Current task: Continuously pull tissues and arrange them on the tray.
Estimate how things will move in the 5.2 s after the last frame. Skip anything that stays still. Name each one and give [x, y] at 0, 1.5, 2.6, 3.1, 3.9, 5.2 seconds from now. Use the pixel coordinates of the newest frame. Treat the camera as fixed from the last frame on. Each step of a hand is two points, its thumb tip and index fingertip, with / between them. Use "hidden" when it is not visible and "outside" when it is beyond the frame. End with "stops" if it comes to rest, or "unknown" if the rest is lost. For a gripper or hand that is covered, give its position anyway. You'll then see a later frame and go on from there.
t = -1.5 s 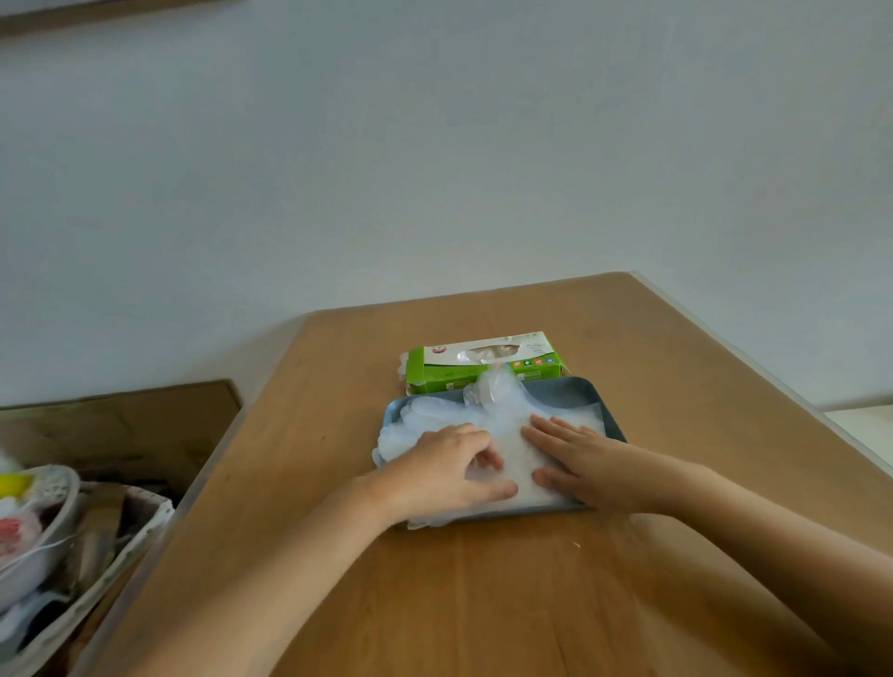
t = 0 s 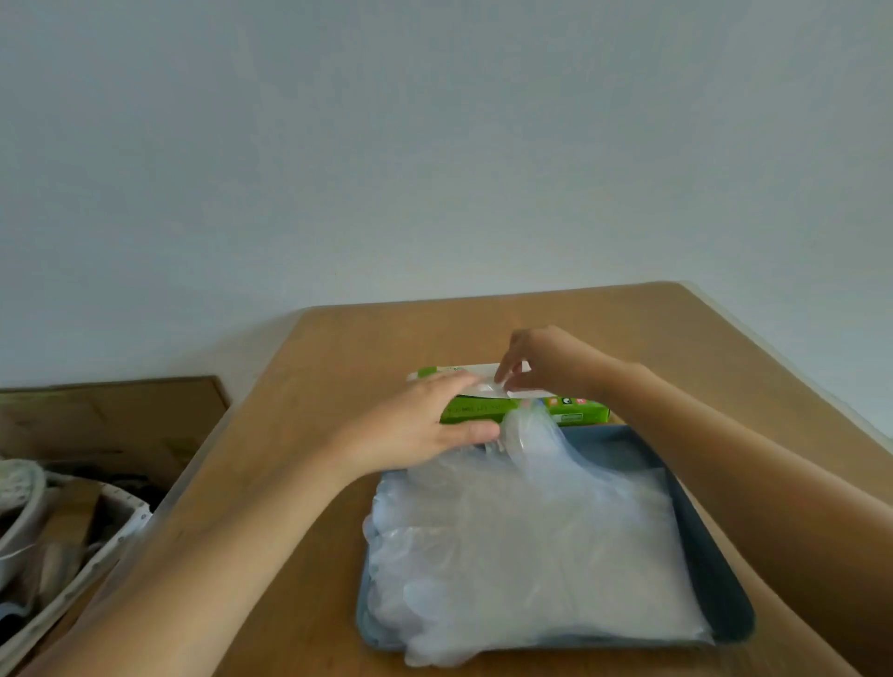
clear plastic glove: hidden [574, 461] [536, 430] [622, 461] [507, 464] [502, 523]
left hand: [500, 428]/[488, 369] [570, 387]/[565, 377] [477, 399]/[473, 413] [623, 446]/[631, 418] [482, 436]/[487, 435] [462, 524]/[394, 545]
right hand: [509, 383]/[496, 381] [565, 390]/[523, 407] [656, 403]/[622, 432] [604, 321]/[608, 348] [630, 465]/[632, 494] [560, 570]/[539, 488]

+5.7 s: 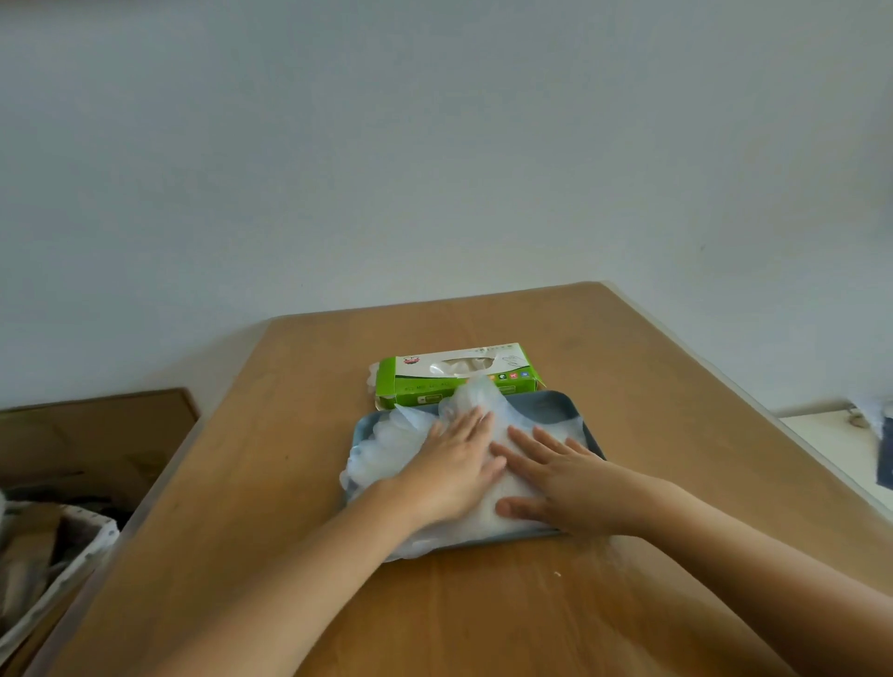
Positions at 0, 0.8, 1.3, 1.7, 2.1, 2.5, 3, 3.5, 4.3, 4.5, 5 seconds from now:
clear plastic glove: [460, 475] [478, 483] [478, 483] [478, 483] [478, 483] hidden hidden hidden hidden hidden hidden
clear plastic glove: hidden hidden [460, 354] [497, 330] [521, 370] [473, 422] [460, 465] [464, 457] [460, 473] [466, 475] [478, 481]
left hand: [503, 454]/[491, 406] [436, 380]/[417, 349] [437, 382]/[416, 351] [440, 304]/[453, 288] [478, 334]/[460, 355] [451, 369]/[436, 399] [405, 429]/[392, 427] [520, 459]/[540, 431] [336, 421]/[376, 403] [482, 444]/[502, 407] [441, 452]/[426, 418]
right hand: [503, 510]/[490, 437] [444, 375]/[441, 377] [464, 329]/[467, 333] [498, 284]/[489, 299] [525, 340]/[497, 371] [531, 388]/[516, 390] [542, 434]/[550, 451] [542, 438]/[544, 442] [518, 496]/[504, 438] [516, 497]/[505, 439] [520, 424]/[518, 398]

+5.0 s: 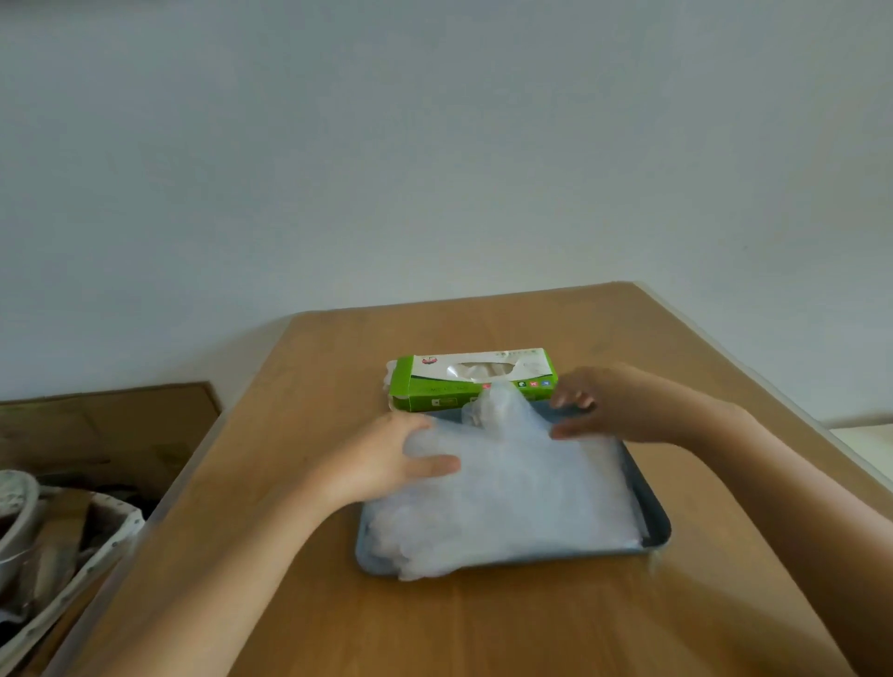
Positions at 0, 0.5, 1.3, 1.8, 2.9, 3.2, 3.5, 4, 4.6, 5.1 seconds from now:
clear plastic glove: hidden hidden [504, 326] [584, 405] [439, 426] [470, 438] [487, 480] [502, 484] [506, 484] [503, 501]
left hand: [464, 460]/[449, 423] [439, 383]/[434, 353] [444, 389]/[437, 358] [567, 375]/[570, 350] [464, 365]/[450, 389] [487, 391]/[462, 423] [455, 444]/[432, 439] [541, 457]/[530, 400] [514, 518]/[497, 433] [440, 377]/[437, 350]
right hand: [550, 433]/[547, 405] [469, 385]/[447, 373] [530, 270]/[521, 282] [556, 326]/[554, 357] [489, 453]/[492, 423] [563, 401]/[555, 411] [583, 466]/[602, 491] [584, 462]/[625, 491] [555, 512]/[549, 435] [483, 356]/[475, 362]

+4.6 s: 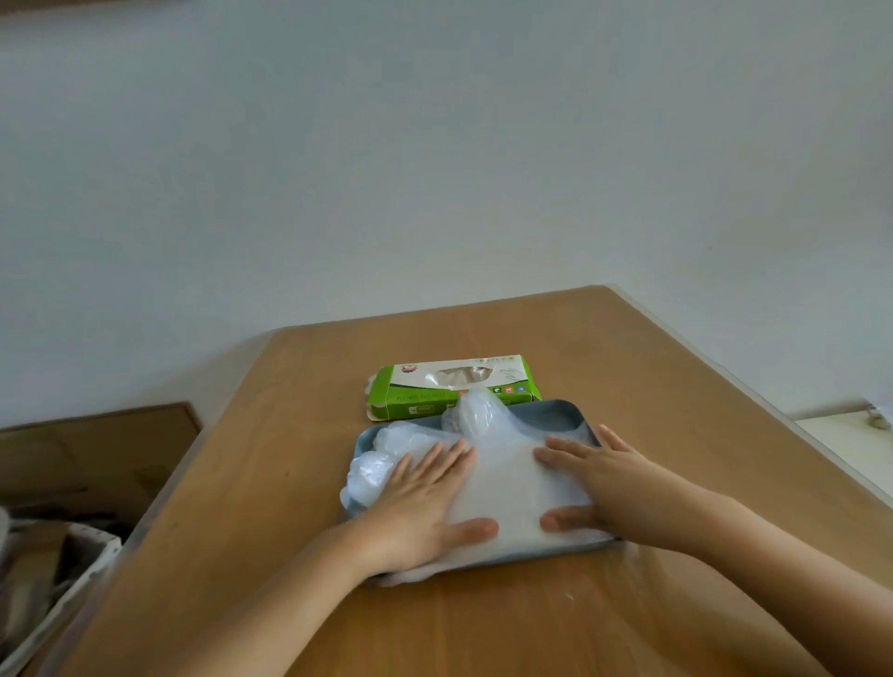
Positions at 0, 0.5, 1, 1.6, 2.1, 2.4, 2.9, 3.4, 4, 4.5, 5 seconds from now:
clear plastic glove: hidden hidden hidden [456, 354] [455, 357] [476, 408] [448, 435] [465, 442] [477, 485] [505, 489] [479, 472]
left hand: [495, 521]/[476, 439] [418, 386]/[415, 360] [426, 401]/[416, 365] [426, 406]/[419, 370] [384, 286]/[449, 321] [453, 395]/[481, 347] [430, 367]/[437, 401] [440, 382]/[439, 414] [398, 444]/[395, 437] [497, 427]/[524, 409] [531, 481]/[504, 433]
right hand: [534, 512]/[526, 438] [460, 363]/[453, 369] [441, 385]/[444, 393] [467, 308]/[464, 315] [485, 302]/[483, 322] [489, 341]/[481, 358] [460, 484]/[432, 375] [515, 368]/[508, 394] [559, 437]/[556, 456] [561, 416]/[563, 436] [562, 444]/[559, 453]

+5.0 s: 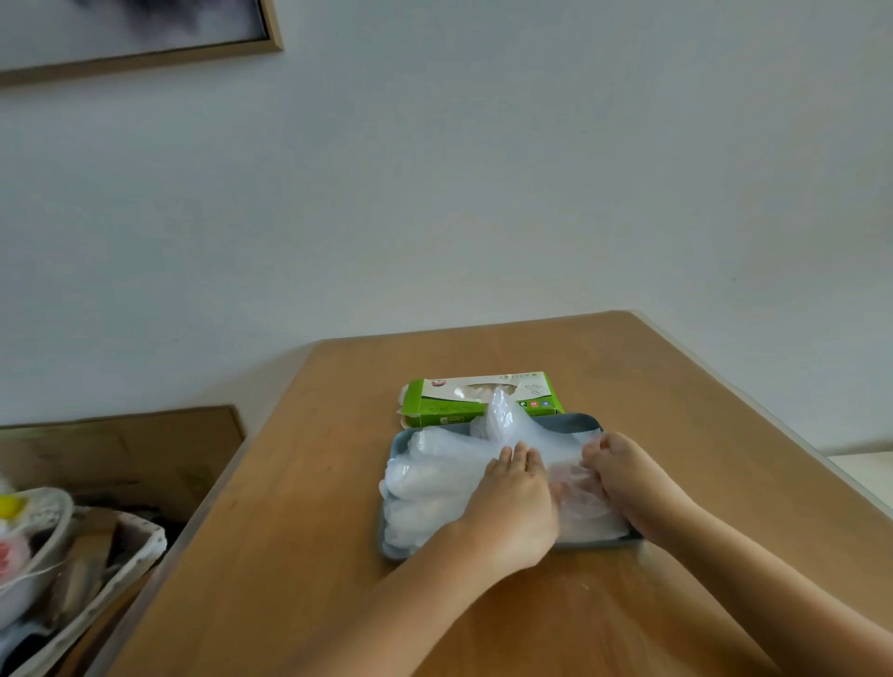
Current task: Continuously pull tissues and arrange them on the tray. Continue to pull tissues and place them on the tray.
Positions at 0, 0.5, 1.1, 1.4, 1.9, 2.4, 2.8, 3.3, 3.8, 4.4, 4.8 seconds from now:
green and white glove box: [480, 398] [480, 398] [480, 398] [480, 398] [477, 396] [482, 394] [484, 391] [479, 386] [474, 384] [465, 369] [465, 369]
left hand: [552, 481]/[528, 439] [534, 489]/[510, 446] [453, 499]/[419, 463] [438, 387]/[427, 367] [459, 406]/[444, 377] [458, 408]/[442, 381] [460, 408]/[443, 379] [459, 408]/[444, 379] [460, 411]/[445, 382] [480, 372]/[465, 362] [457, 353]/[465, 365]
right hand: [582, 452]/[579, 459] [577, 429]/[576, 399] [544, 501]/[542, 449] [494, 382]/[474, 376] [468, 399]/[468, 403] [497, 370]/[498, 374] [482, 369]/[496, 369] [498, 363]/[510, 376] [468, 394]/[461, 348] [510, 352]/[499, 352] [488, 394]/[472, 388]

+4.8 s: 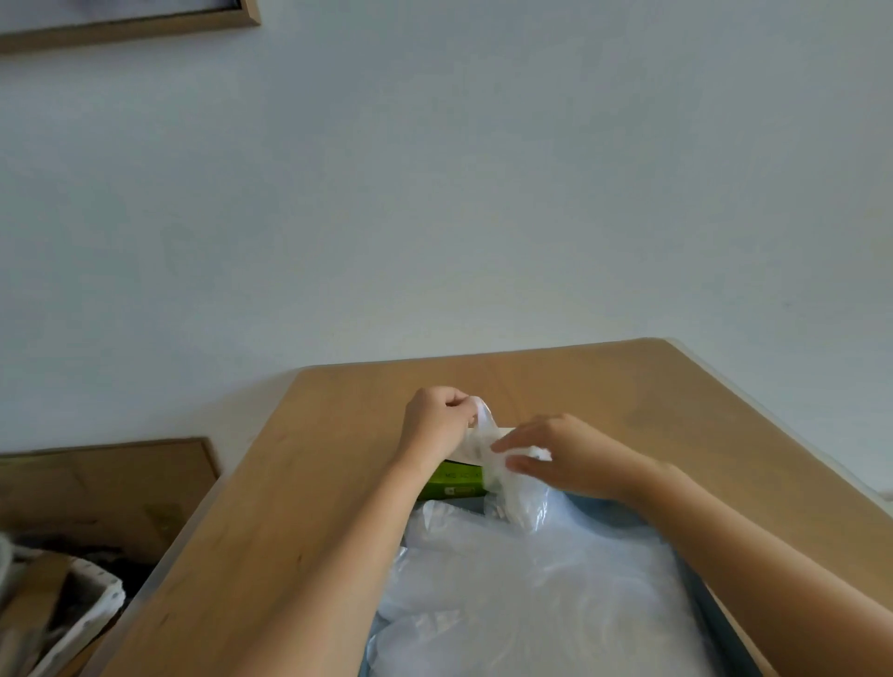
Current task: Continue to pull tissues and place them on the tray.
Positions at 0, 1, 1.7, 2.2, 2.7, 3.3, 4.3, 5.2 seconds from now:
green and white glove box: [481, 465] [486, 468] [483, 485] stops
clear plastic glove: [488, 436] [470, 408] [437, 385] [416, 583] [451, 536] [521, 619] [520, 608] [536, 601]
left hand: [467, 402]/[478, 417] [427, 337]/[441, 363] [402, 255]/[417, 292] [406, 388]/[398, 429] [447, 356]/[462, 401] [441, 513]/[439, 529] [581, 651]/[626, 611] [584, 624]/[553, 545]
right hand: [507, 459]/[487, 448] [502, 444]/[511, 422] [509, 426]/[512, 371] [583, 496]/[562, 507] outside/[437, 643] [601, 551]/[637, 578] [599, 589]/[627, 614] [615, 652]/[583, 561]

